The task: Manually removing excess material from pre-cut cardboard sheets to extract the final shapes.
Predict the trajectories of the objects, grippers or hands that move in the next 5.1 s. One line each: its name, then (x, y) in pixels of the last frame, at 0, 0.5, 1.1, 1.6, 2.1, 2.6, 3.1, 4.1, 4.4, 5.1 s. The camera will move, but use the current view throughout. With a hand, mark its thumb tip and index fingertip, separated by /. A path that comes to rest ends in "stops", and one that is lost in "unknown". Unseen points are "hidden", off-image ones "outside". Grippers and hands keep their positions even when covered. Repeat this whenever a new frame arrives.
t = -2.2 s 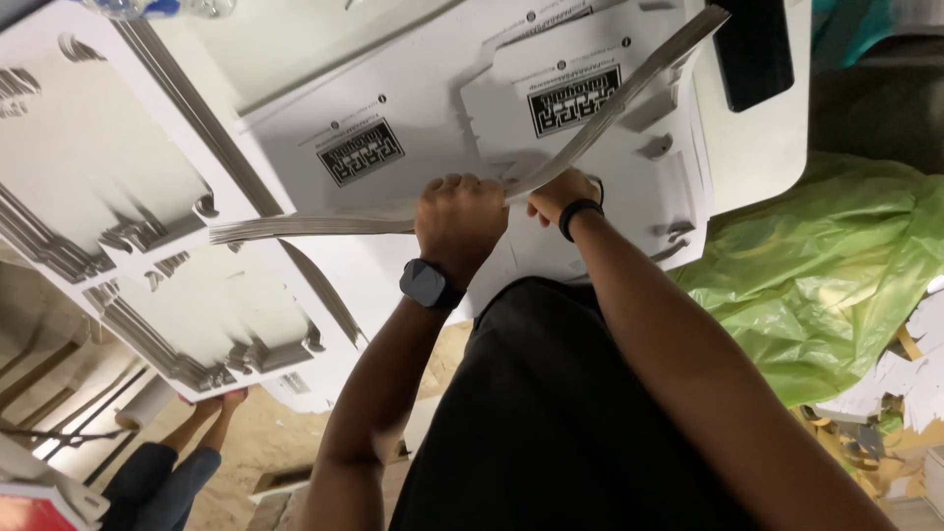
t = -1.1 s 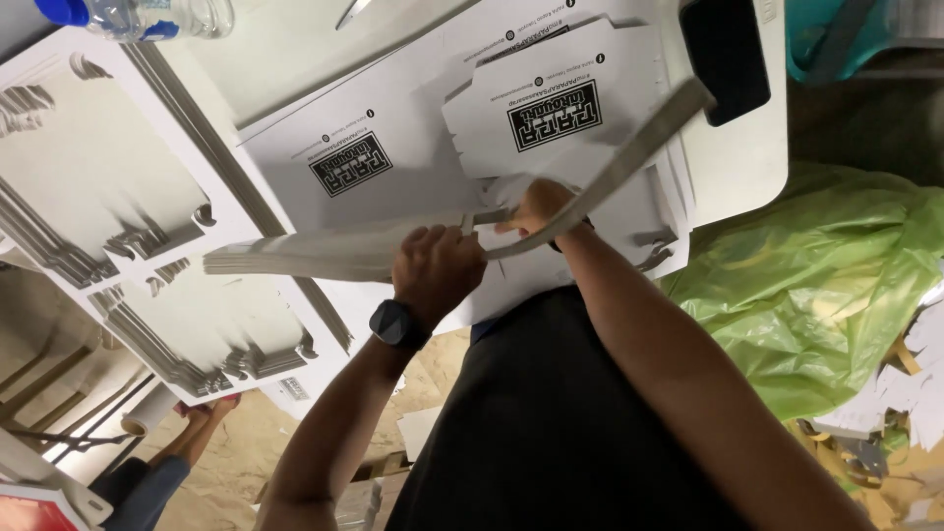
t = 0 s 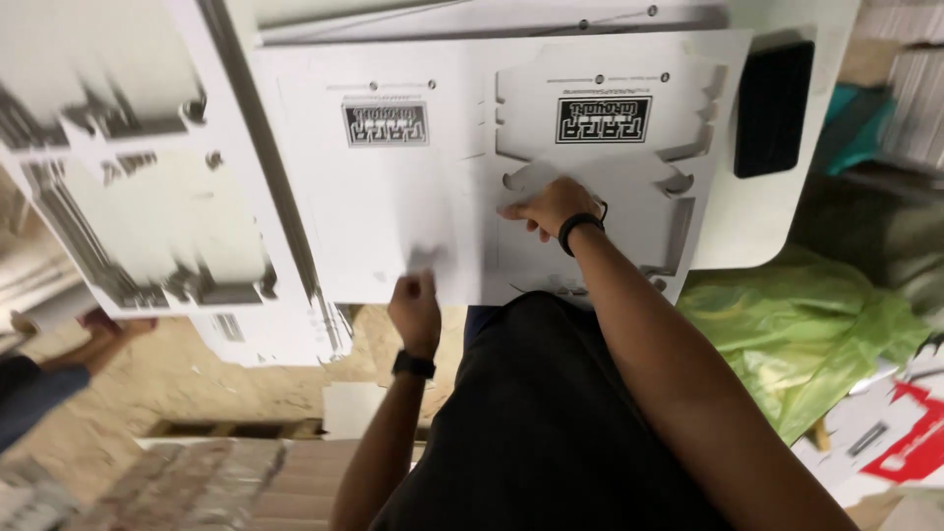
stack of white die-cut cardboard sheets: (494, 174) (496, 185) (483, 231) (495, 188) (489, 196) (486, 200) (470, 228) (493, 181) (503, 176) (481, 202)
left hand: (430, 269)/(427, 278) (423, 298)/(431, 295) (472, 335)/(456, 330) (541, 281)/(504, 283) (541, 290)/(516, 302) (492, 303)/(493, 298) (484, 308)/(501, 337) (338, 210)/(300, 195) (339, 195)/(309, 188) (305, 198)/(309, 241)
right hand: (502, 211)/(530, 229) (507, 270)/(535, 280) (510, 271)/(529, 274) (524, 297)/(559, 299) (518, 301)/(549, 299) (512, 306)/(546, 303) (534, 249)/(542, 234) (509, 209)/(522, 230) (502, 201)/(515, 226) (507, 212)/(516, 230)

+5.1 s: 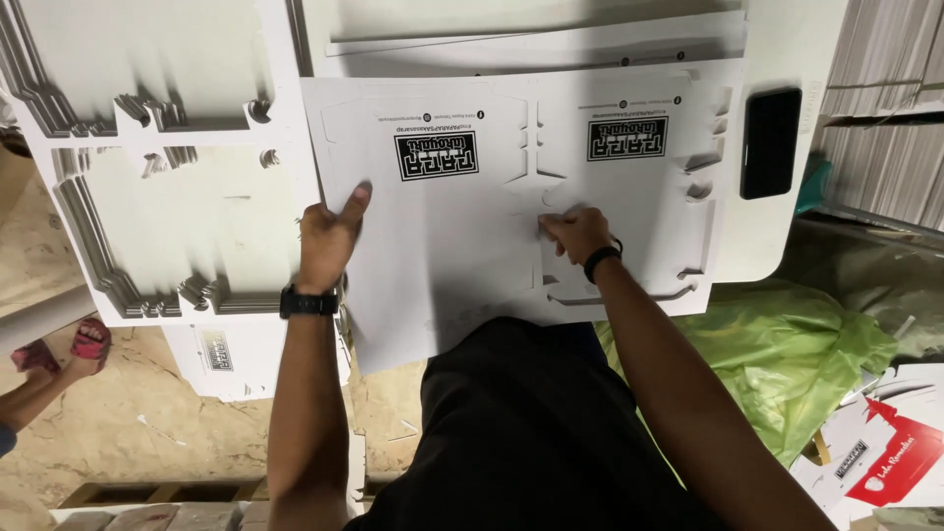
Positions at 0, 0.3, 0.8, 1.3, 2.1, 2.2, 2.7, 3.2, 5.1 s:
stack of white die-cut cardboard sheets: (531, 204) (535, 206) (570, 225) (516, 184) (486, 187) (488, 185) (492, 182) (513, 190) (580, 93)
bundle of white cut-out box blanks with logo: (627, 195) (627, 195) (627, 195) (627, 195) (627, 195) (627, 195) (627, 195) (627, 195) (485, 330)
left hand: (365, 193)/(361, 236) (468, 265)/(439, 315) (563, 433)/(534, 463) (373, 178)/(354, 199) (663, 324)/(683, 282) (681, 344)/(707, 299) (695, 368)/(763, 319) (723, 394)/(777, 351) outside/(407, 522)
right hand: (543, 221)/(550, 238) (549, 228)/(549, 240) (542, 240)/(545, 239) (654, 251)/(656, 263) (679, 304)/(689, 301) (688, 311)/(695, 308) (722, 334)/(718, 324) (726, 315)/(708, 300) unknown

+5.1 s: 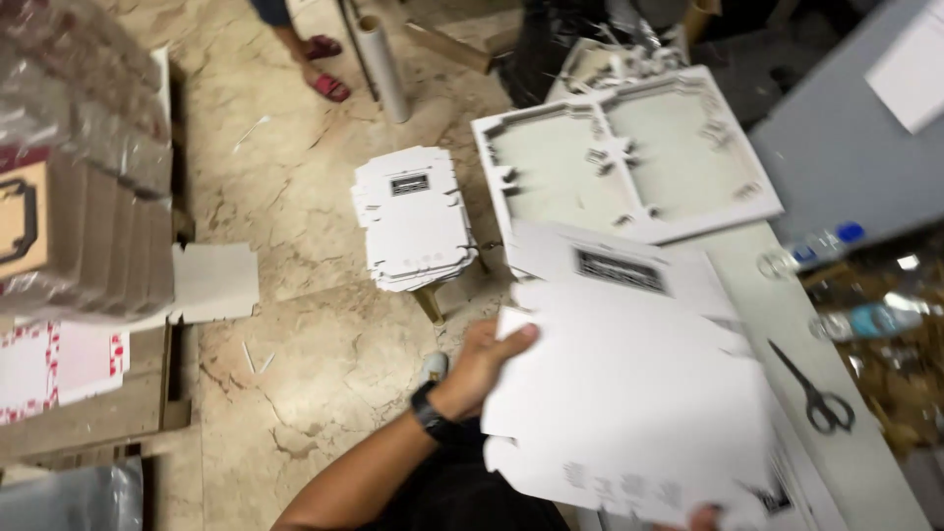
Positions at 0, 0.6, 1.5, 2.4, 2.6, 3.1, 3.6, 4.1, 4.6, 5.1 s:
stack of white die-cut cardboard sheets: (745, 428) (745, 428) (745, 428) (629, 410) (632, 411) (632, 422) (634, 414) (630, 407) (632, 407) (641, 428)
bundle of white cut-out box blanks with logo: (627, 376) (373, 187) (404, 218) stops
left hand: (545, 319)/(545, 331) (310, 164)/(316, 178) (378, 363)/(383, 366) (509, 443)/(503, 436) (526, 453)/(521, 446) (562, 490)/(551, 494) outside outside outside (548, 365)/(528, 370)

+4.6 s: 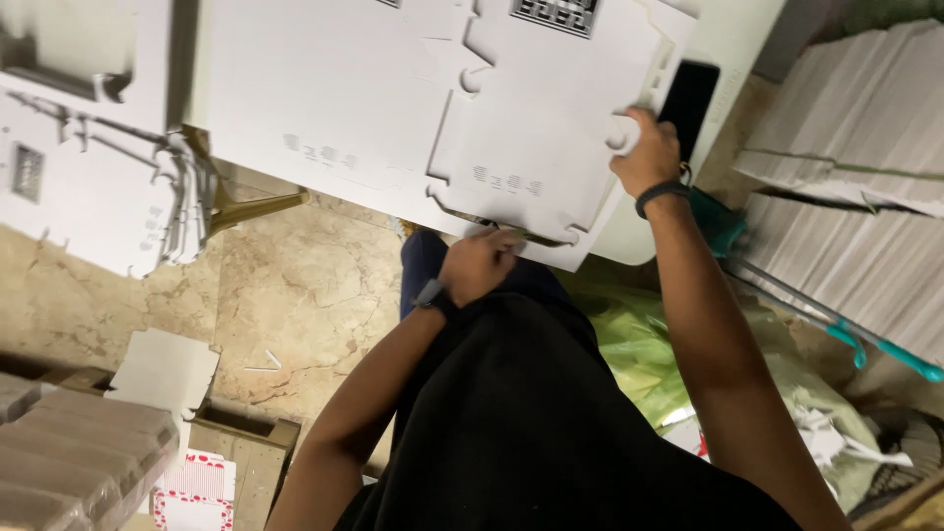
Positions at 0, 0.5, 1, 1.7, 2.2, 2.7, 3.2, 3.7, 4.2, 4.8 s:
stack of white die-cut cardboard sheets: (445, 91) (471, 95) (471, 99) (465, 98) (459, 97) (427, 94) (451, 96) (417, 95) (426, 93) (441, 98)
left hand: (510, 251)/(518, 241) (326, 170)/(331, 188) (308, 171)/(313, 188) (299, 171)/(306, 195) (304, 170)/(309, 195) (295, 182)/(295, 196) (311, 173)/(307, 192) (268, 162)/(280, 191) (280, 169)/(269, 186) (275, 178)/(260, 191)
right hand: (619, 159)/(624, 115) (624, 163)/(635, 120) (602, 170)/(636, 83) (324, 186)/(301, 89) (312, 186)/(301, 92) (331, 175)/(315, 87) (304, 173)/(303, 89) (255, 154)/(264, 57) (262, 155)/(266, 61) (253, 160)/(269, 66)

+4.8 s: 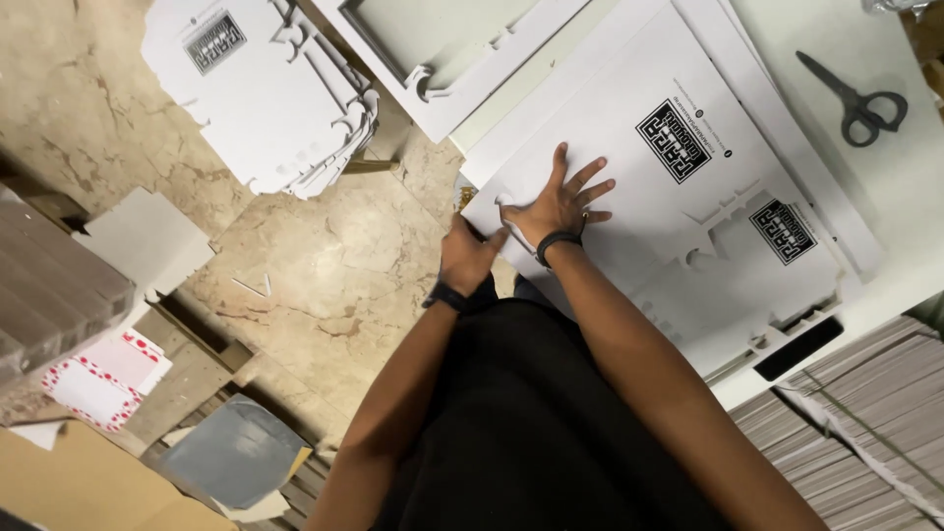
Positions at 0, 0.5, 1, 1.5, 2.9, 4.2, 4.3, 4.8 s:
stack of white die-cut cardboard sheets: (671, 243) (693, 235) (694, 248) (695, 239) (680, 245) (670, 246) (672, 248) (668, 255)
left hand: (502, 224)/(471, 218) (522, 177)/(511, 169) (548, 175)/(525, 168) (536, 185)/(520, 180) (573, 237)/(601, 201) (602, 311)/(666, 249) (601, 309)/(664, 249) (600, 284)/(667, 249)
right hand: (501, 204)/(566, 146) (602, 195)/(603, 203) (530, 193)/(537, 216) (538, 198)/(534, 208) (582, 318)/(566, 329) (640, 333)/(601, 310) (643, 334)/(604, 308) (620, 297)/(596, 312)

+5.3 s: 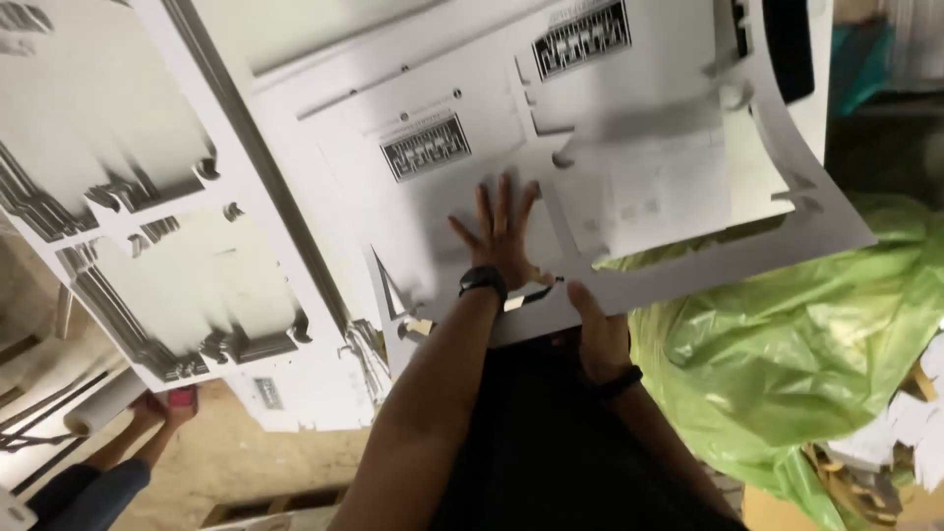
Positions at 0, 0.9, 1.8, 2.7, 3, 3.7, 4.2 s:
stack of white die-cut cardboard sheets: (553, 162) (558, 160) (530, 171) (494, 169) (497, 170) (511, 173) (508, 170)
left hand: (540, 278)/(532, 183) (373, 199)/(338, 182) (357, 178)/(352, 178) (320, 159)/(322, 165) (343, 170)/(335, 196) (350, 207)/(368, 206) (338, 196)/(369, 222)
right hand: (570, 281)/(565, 279) (579, 245)/(579, 244) (367, 205)/(387, 212) (349, 149)/(368, 198) (347, 143)/(385, 171) (365, 226)/(390, 253) (363, 194)/(386, 237)

